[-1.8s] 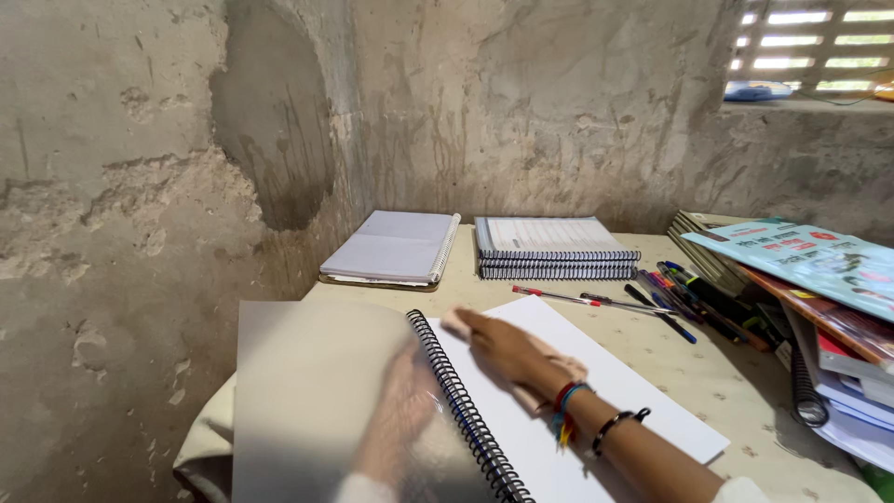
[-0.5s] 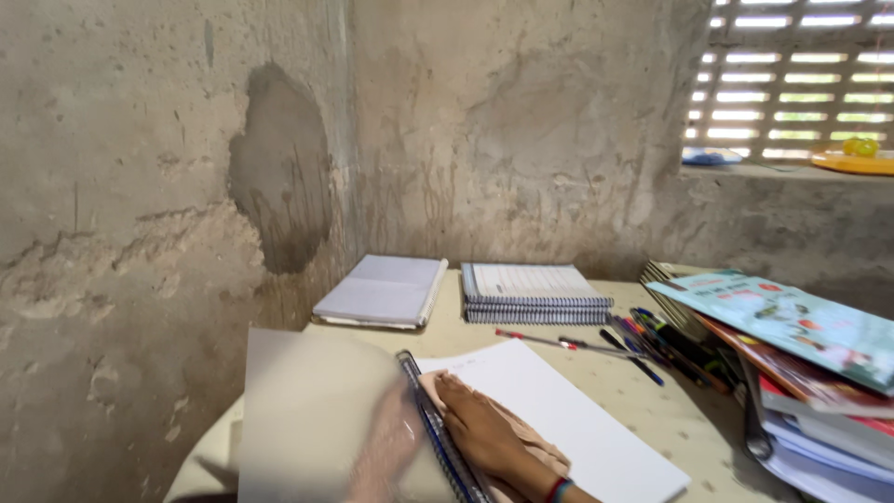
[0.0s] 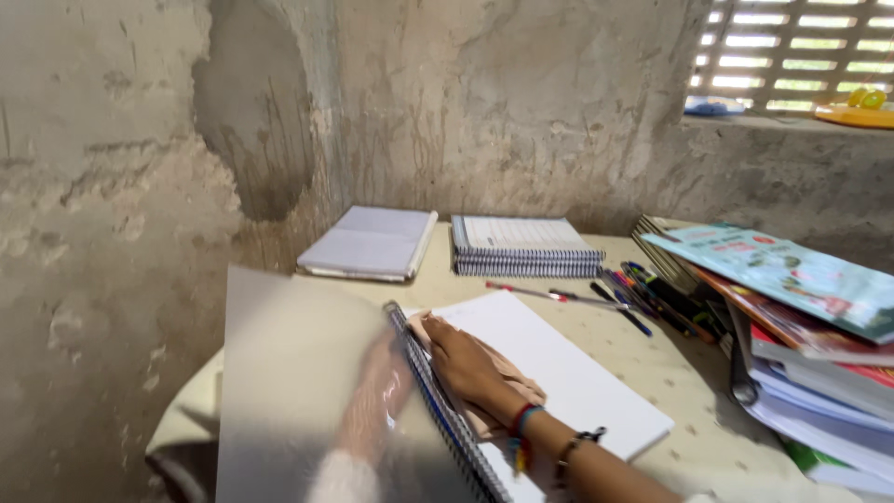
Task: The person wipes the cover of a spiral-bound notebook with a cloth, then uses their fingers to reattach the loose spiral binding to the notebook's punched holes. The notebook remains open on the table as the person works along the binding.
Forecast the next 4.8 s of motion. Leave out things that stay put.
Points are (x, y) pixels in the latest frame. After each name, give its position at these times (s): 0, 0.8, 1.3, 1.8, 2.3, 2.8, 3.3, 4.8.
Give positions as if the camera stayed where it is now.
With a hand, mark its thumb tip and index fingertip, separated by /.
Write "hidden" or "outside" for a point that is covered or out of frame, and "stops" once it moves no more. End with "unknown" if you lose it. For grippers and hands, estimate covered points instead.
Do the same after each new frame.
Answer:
peach cloth: (482, 374) (509, 420) (492, 386) (494, 390) (500, 415) (487, 366) (534, 436) (606, 389)
left hand: (393, 330)/(413, 326) (393, 341)/(402, 329) (393, 341)/(407, 331) (397, 347)/(405, 335) (392, 339)/(409, 328) (394, 328)/(417, 324) (421, 354)/(425, 325) (410, 347)/(419, 326)
right hand: (438, 343)/(426, 321) (456, 376)/(443, 355) (440, 360)/(428, 332) (449, 363)/(428, 333) (452, 393)/(434, 353) (434, 346)/(428, 319) (469, 426)/(455, 376) (554, 360)/(549, 328)

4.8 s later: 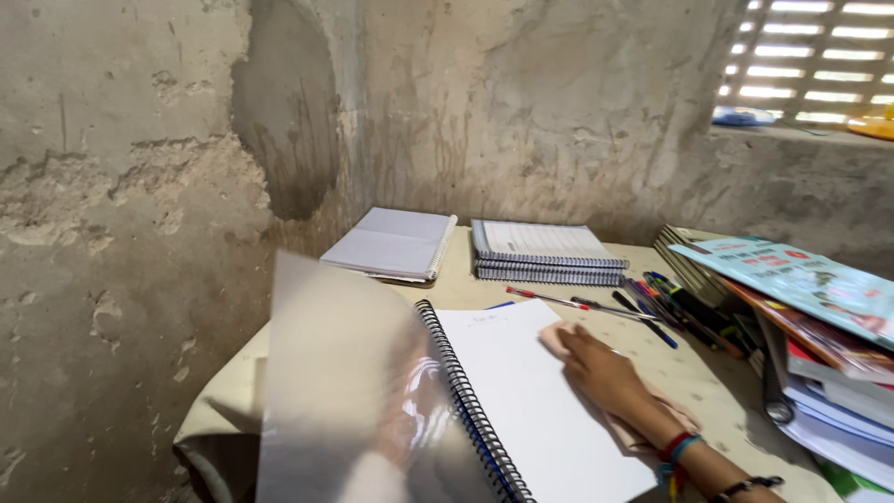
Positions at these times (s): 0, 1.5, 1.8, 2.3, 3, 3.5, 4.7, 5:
spiral notebook with clear front and blue back cover: (545, 402) hidden hidden hidden hidden hidden hidden (529, 386)
peach cloth: (617, 391) (495, 364) (536, 429) (490, 365) (487, 360) (519, 423) (507, 355) (517, 405)
right hand: (566, 360)/(562, 329) (448, 337)/(438, 309) (484, 402)/(469, 366) (434, 329)/(433, 305) (441, 326)/(433, 306) (462, 396)/(456, 360) (453, 329)/(449, 308) (457, 381)/(454, 344)

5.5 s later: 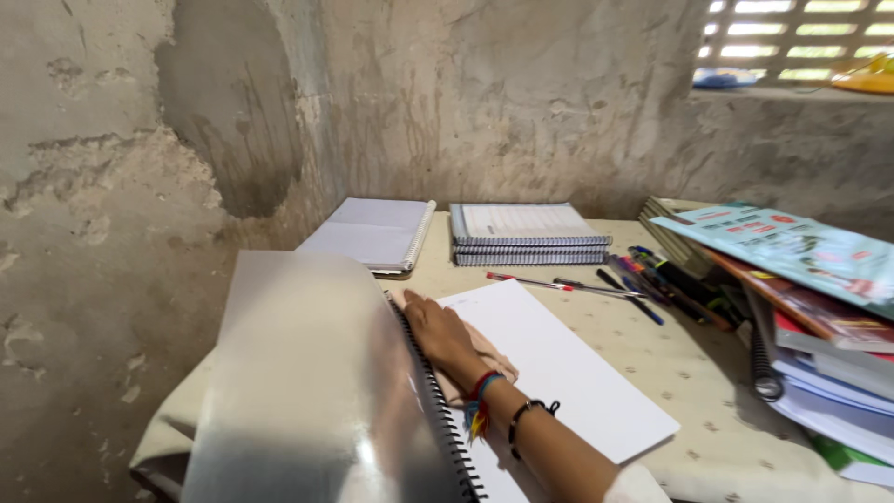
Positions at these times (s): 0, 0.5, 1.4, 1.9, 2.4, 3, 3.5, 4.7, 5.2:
peach cloth: (464, 352) (507, 411) (571, 442) (612, 384) (490, 355) (504, 428) (463, 350) (509, 346) (527, 352)
left hand: (397, 323)/(394, 299) (407, 332)/(405, 301) (412, 348)/(428, 325) (406, 334)/(415, 315) (407, 328)/(400, 309) (399, 324)/(396, 307) (399, 317)/(397, 306) (410, 338)/(420, 322) (409, 342)/(425, 324)
right hand: (409, 304)/(407, 292) (447, 389)/(429, 363) (557, 408)/(531, 372) (584, 354)/(572, 321) (434, 336)/(436, 322) (463, 406)/(443, 373) (406, 322)/(403, 317) (468, 324)/(457, 317) (484, 334)/(469, 313)

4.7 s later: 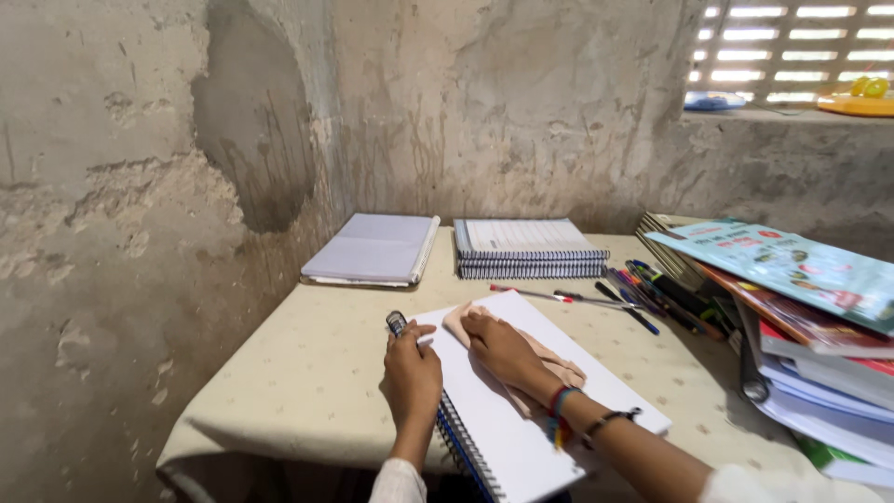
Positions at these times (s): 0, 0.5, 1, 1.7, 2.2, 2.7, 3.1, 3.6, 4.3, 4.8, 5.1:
peach cloth: (517, 358) (535, 363) (564, 363) (543, 328) (564, 372) (531, 340) (528, 364) (494, 374) (511, 413) (477, 353) (508, 400)
left hand: (422, 350)/(432, 334) (421, 353)/(436, 336) (429, 346)/(436, 336) (431, 348)/(445, 334) (425, 348)/(440, 339) (428, 348)/(442, 337) (421, 348)/(435, 333) (418, 345)/(395, 312) (411, 345)/(397, 318) stops
right hand: (477, 336)/(466, 330) (493, 346)/(478, 326) (517, 337)/(507, 313) (504, 315)/(499, 305) (517, 353)/(507, 323) (487, 327)/(482, 313) (481, 341)/(476, 312) (439, 349)/(434, 326) (464, 392)/(451, 365) (424, 337)/(417, 320) (449, 385)/(433, 367)

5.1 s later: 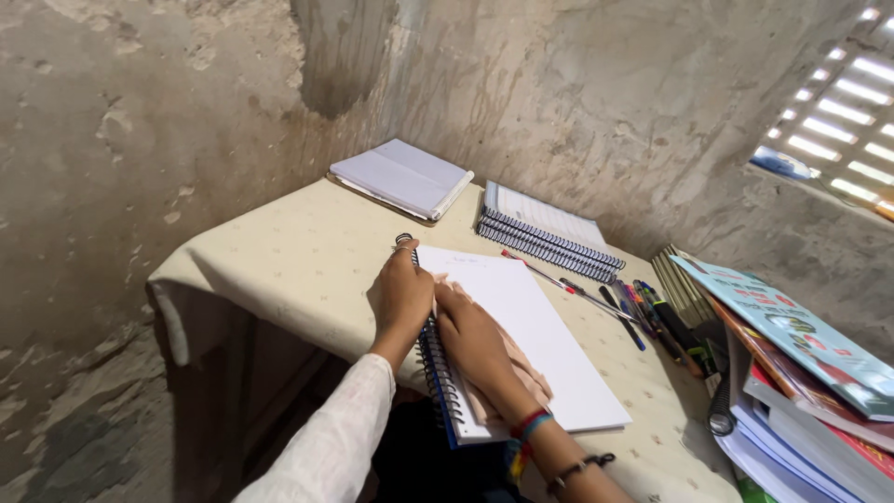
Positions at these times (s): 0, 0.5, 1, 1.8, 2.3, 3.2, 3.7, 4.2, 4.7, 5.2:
peach cloth: (492, 349) (481, 307) (497, 362) (495, 355) (463, 297) (588, 390) (503, 370) (554, 352) (478, 321) (480, 338)
left hand: (416, 268)/(413, 243) (423, 265)/(419, 240) (429, 271)/(426, 247) (426, 271)/(427, 247) (428, 264)/(431, 240) (438, 280)/(430, 246) (434, 278)/(428, 250) (411, 257)/(408, 239) (421, 273)/(411, 249) (426, 264)/(413, 240)
right hand: (442, 315)/(432, 295) (437, 265)/(434, 247) (457, 324)/(453, 295) (461, 316)/(457, 292) (435, 255)/(430, 241) (564, 341)/(559, 314) (472, 312)/(460, 293) (524, 305)/(520, 284) (438, 274)/(433, 257) (447, 298)/(438, 271)

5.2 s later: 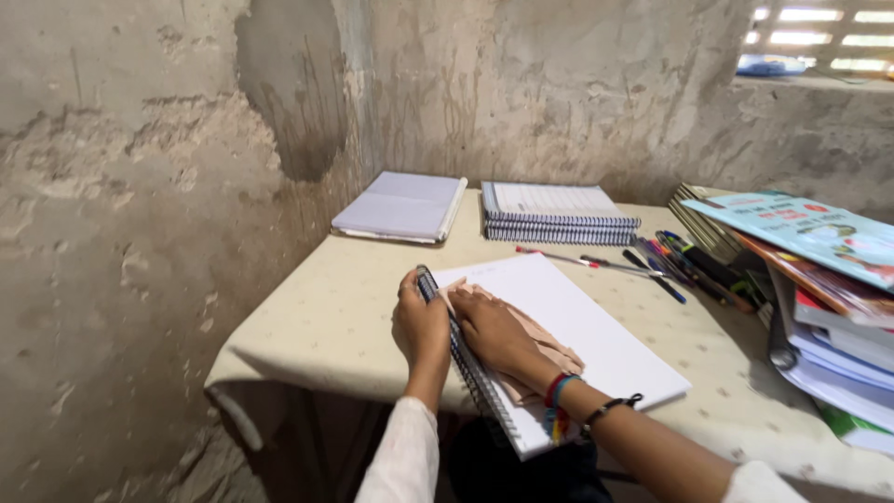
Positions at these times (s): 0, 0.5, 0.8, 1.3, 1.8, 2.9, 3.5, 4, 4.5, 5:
spiral notebook with clear front and blue back cover: (545, 342) (547, 345) (547, 344) (537, 344) (538, 343) (472, 319) (478, 324) (521, 260) (511, 326) (516, 331)
peach cloth: (513, 341) (521, 319) (518, 319) (584, 327) (649, 322) stops
left hand: (435, 292)/(417, 273) (437, 299)/(420, 277) (437, 300)/(420, 277) (446, 308)/(422, 276) (439, 301)/(419, 271) (388, 289)/(394, 285) (395, 276)/(385, 280) (380, 260)/(451, 255) (422, 309)/(411, 285) (479, 414)/(482, 405)
right hand: (466, 317)/(451, 293) (470, 289)/(459, 275) (467, 297)/(457, 277) (542, 306)/(528, 286) (567, 465)/(521, 386) (618, 347)/(596, 340) (615, 318)/(616, 314) (550, 292)/(552, 263) (512, 390)/(490, 374) (516, 358)/(490, 336)

